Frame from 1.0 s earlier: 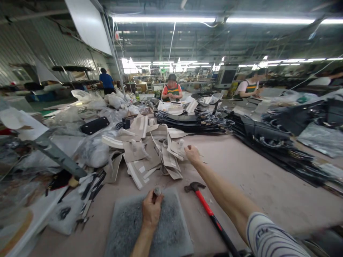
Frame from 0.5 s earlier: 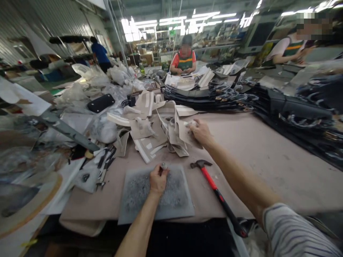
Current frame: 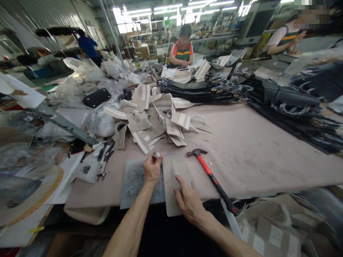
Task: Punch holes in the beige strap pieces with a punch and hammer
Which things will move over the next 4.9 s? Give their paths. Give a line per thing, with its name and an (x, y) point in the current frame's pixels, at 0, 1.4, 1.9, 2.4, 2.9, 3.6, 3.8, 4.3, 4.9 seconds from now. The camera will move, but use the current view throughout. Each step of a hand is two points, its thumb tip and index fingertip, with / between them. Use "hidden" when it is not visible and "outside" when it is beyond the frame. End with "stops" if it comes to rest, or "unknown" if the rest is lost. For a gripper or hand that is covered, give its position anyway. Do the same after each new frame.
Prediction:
metal hole punch: (155, 156) (169, 159) (169, 158) (170, 159) (171, 159) (151, 150) (159, 154) (165, 158) (167, 157)
red and black claw hammer: (211, 176) (212, 182) (211, 153) (206, 172) (211, 177) stops
left hand: (162, 156)/(160, 155) (174, 160)/(174, 159) (174, 161)/(174, 161) (173, 162)/(174, 159) (175, 164)/(175, 155) (157, 149)/(156, 148) (166, 155)/(165, 153) (171, 160)/(170, 158) (173, 160)/(172, 157)
right hand: (178, 191)/(175, 177) (204, 176)/(205, 180) (206, 159)/(212, 163) (205, 174)/(208, 178) (183, 184)/(172, 178) (181, 168)/(184, 166) (172, 173)/(176, 162) (186, 174)/(187, 165) (206, 177)/(208, 178)

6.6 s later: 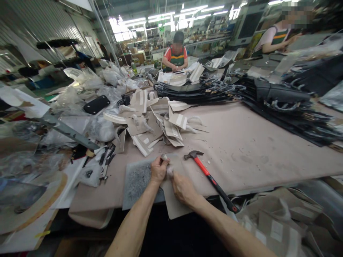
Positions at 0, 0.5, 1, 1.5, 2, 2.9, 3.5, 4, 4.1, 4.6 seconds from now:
metal hole punch: (163, 158) (162, 158) (161, 157) (161, 157) (149, 159) (163, 157) (166, 158) (165, 161) (166, 159) (166, 159)
red and black claw hammer: (209, 176) (209, 176) (209, 176) (209, 176) (209, 176) (209, 176) (208, 179) (192, 166) (193, 158) (198, 166)
beige panel with strap handle: (177, 189) (182, 162) hidden hidden hidden hidden hidden hidden hidden hidden
beige panel with strap handle: (178, 120) (178, 120) (178, 120) (177, 118) (180, 179) (174, 187) stops
right hand: (173, 180)/(171, 176) (185, 154)/(185, 160) (164, 151)/(162, 149) (185, 117)/(183, 118) (187, 187)/(182, 188) (181, 180)/(180, 174) (202, 177)/(204, 178) (190, 165)/(194, 168) (190, 159)/(195, 162) (195, 168)/(198, 171)

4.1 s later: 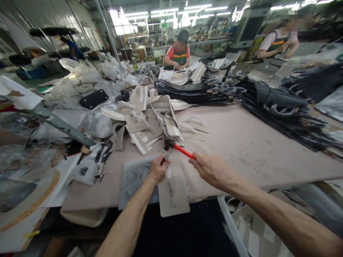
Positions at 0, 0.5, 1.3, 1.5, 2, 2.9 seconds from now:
metal hole punch: (165, 158) (165, 158) (163, 156) (158, 154) (158, 153) (165, 154)
red and black claw hammer: (195, 158) (198, 166) (212, 178) (212, 178) (212, 178) (210, 179)
left hand: (169, 161)/(169, 160) (169, 162)/(170, 158) (169, 158)/(166, 158) (164, 154)/(162, 155) (165, 154)/(164, 153) (170, 157)/(170, 155)
right hand: (191, 159)/(196, 163) (194, 168)/(198, 172) (170, 188)/(161, 184) (173, 180)/(169, 181) (171, 172)/(175, 170) (204, 175)/(206, 176)

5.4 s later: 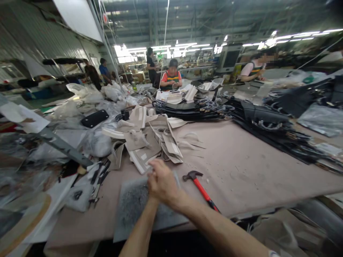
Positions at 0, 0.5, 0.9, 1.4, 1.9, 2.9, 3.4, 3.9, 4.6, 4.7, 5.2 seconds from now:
metal hole punch: hidden hidden (143, 180) (160, 173) (161, 174) (162, 173) (165, 176) (165, 176) (165, 177) (165, 178) (160, 172)
red and black claw hammer: (206, 197) (206, 197) (206, 197) (206, 197) (206, 197) (206, 197) (209, 201) (191, 177) (201, 185) (205, 190) (206, 197)
beige panel with strap handle: (168, 140) (170, 160) (173, 179) (176, 206) stops

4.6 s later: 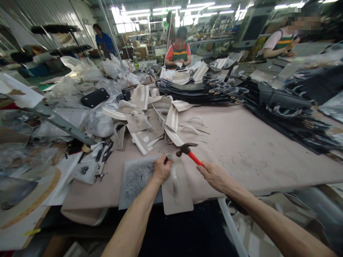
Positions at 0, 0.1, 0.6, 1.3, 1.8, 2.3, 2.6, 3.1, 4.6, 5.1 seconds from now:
metal hole punch: (168, 158) (168, 159) (164, 154) (162, 155) (165, 157) (167, 158) (168, 160) (168, 161) hidden hidden
red and black claw hammer: (205, 168) (208, 173) (207, 179) (207, 179) (207, 179) (207, 180) (206, 178) (210, 153) hidden hidden
left hand: (172, 161)/(173, 158) (172, 161)/(173, 159) (168, 155)/(167, 156) (169, 157)/(167, 156) (171, 160)/(169, 159) (172, 162)/(171, 161) (173, 163)/(172, 162) (172, 165)/(173, 164) unknown
right hand: (198, 167)/(201, 174) (202, 169)/(205, 176) (174, 187)/(170, 187) (173, 176)/(173, 169) (191, 173)/(191, 169) (205, 180)/(205, 179) (200, 171)/(200, 176) (203, 157)/(206, 162) unknown

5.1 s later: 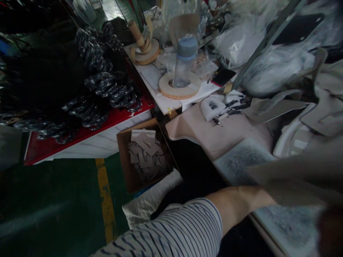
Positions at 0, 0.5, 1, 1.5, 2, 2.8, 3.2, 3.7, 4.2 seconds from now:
metal hole punch: hidden (342, 187) outside outside outside outside outside outside outside
beige panel with strap handle: outside outside outside (305, 233) (308, 236) (335, 254) stops

